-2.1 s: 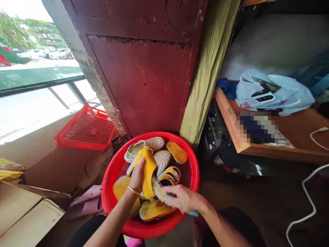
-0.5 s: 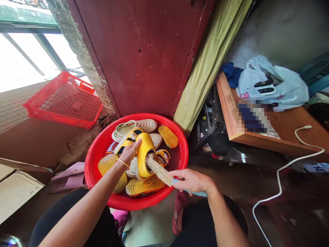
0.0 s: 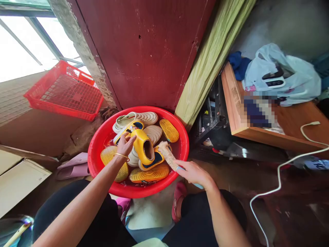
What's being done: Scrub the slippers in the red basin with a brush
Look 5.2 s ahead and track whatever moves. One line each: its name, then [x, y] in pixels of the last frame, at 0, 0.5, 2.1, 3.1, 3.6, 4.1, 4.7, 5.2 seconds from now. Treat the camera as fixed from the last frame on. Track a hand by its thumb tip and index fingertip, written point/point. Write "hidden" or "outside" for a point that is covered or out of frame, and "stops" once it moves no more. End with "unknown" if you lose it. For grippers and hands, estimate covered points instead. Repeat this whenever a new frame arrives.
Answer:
scrub brush with blue handle: [175, 163] [175, 167] [171, 156] [150, 152] [147, 155] [152, 147] [172, 140] [168, 155]
yellow slipper with green charm: [143, 146] [127, 158] stops
yellow slipper with dark blue insole: [153, 159] [153, 159] [158, 160] [152, 147] [152, 153] [151, 153] [128, 141] [129, 143]
left hand: [137, 135]/[133, 134] [136, 163]/[135, 152] [157, 176]/[152, 155] [144, 149]/[152, 152] [141, 152]/[151, 156] [143, 152]/[149, 155] [126, 151]/[124, 144] [132, 155]/[129, 150]
right hand: [179, 171]/[172, 163] [176, 175]/[172, 166] [180, 170]/[175, 165] [164, 171]/[158, 157] [162, 170]/[155, 158] [165, 169]/[158, 155] [176, 154]/[174, 144] [179, 171]/[171, 158]

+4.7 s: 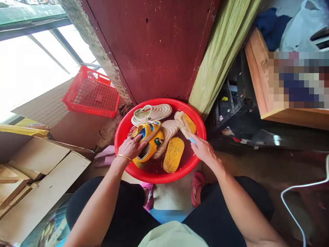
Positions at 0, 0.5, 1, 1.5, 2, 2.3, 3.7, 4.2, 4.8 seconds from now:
scrub brush with blue handle: [187, 130] [184, 145] [183, 138] [173, 141] [181, 132] [157, 138] [196, 138] [199, 131] [193, 126]
yellow cartoon slipper with teal insole: [174, 155] [174, 155] [176, 149] [176, 144] [166, 134] [171, 137] [147, 133] [147, 136] [147, 136]
yellow cartoon slipper with teal insole: [190, 124] [190, 124] [190, 124] [190, 124] [190, 124] [190, 124] [190, 124] [186, 124] [181, 122]
left hand: [145, 142]/[141, 136] [150, 145]/[147, 141] [177, 166]/[170, 146] [170, 155]/[162, 138] [164, 145]/[154, 130] [159, 139]/[164, 141] [139, 131]/[136, 127] [190, 130]/[188, 133] [178, 125]/[174, 119]
right hand: [192, 144]/[190, 134] [196, 160]/[187, 148] [191, 150]/[188, 139] [185, 155]/[179, 143] [185, 150]/[182, 139] [179, 151]/[170, 140] [199, 145]/[195, 145] [204, 139]/[200, 135] [196, 138]/[194, 130]

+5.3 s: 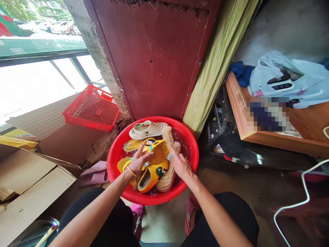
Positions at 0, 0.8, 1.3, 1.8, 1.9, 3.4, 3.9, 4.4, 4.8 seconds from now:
scrub brush with blue handle: [171, 144] [163, 148] [177, 148] [164, 160] [171, 154] [183, 144] [163, 170] [185, 144] [182, 137]
yellow cartoon slipper with teal insole: [157, 152] [158, 151] [161, 164] [162, 159] [162, 159] [158, 154] [150, 160] [140, 145] [137, 155]
white clog: [169, 170] [169, 170] [169, 170] [169, 170] [169, 170] [169, 170] [169, 170] [169, 170] [177, 160]
left hand: [155, 152]/[150, 143] [155, 162]/[154, 147] [156, 168]/[151, 161] [153, 167]/[152, 162] [151, 167]/[153, 159] [147, 155]/[145, 149] [145, 145]/[145, 149] [126, 142]/[124, 141] [186, 172]/[178, 155]
right hand: [175, 161]/[171, 150] [175, 167]/[169, 154] [182, 161]/[180, 151] [178, 174]/[171, 163] [185, 166]/[179, 156] [191, 161]/[188, 152] [171, 178]/[164, 170] [191, 159]/[188, 150] [188, 152]/[186, 144]

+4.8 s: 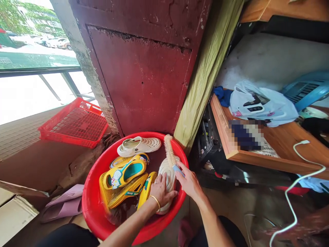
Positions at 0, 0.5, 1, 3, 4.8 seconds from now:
scrub brush with blue handle: [172, 156] [176, 160] [162, 177] [165, 179] [177, 169]
white clog: [167, 182] [163, 174] [146, 172] [149, 176] [155, 182]
left hand: [177, 195]/[168, 175] [160, 174]/[159, 168] [142, 168]/[144, 172] [157, 194]/[151, 174] [142, 210]/[156, 190]
right hand: [177, 172]/[175, 163] [180, 173]/[178, 165] [172, 194]/[165, 182] [176, 195]/[169, 184] [185, 183]/[181, 177]

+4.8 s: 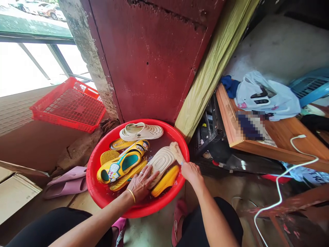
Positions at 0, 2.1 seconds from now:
scrub brush with blue handle: [178, 155] [179, 145]
white clog: [160, 165] [158, 157]
left hand: [144, 190]/[157, 173] [163, 163]/[156, 147]
right hand: [186, 168]/[181, 163] [184, 159]/[183, 150]

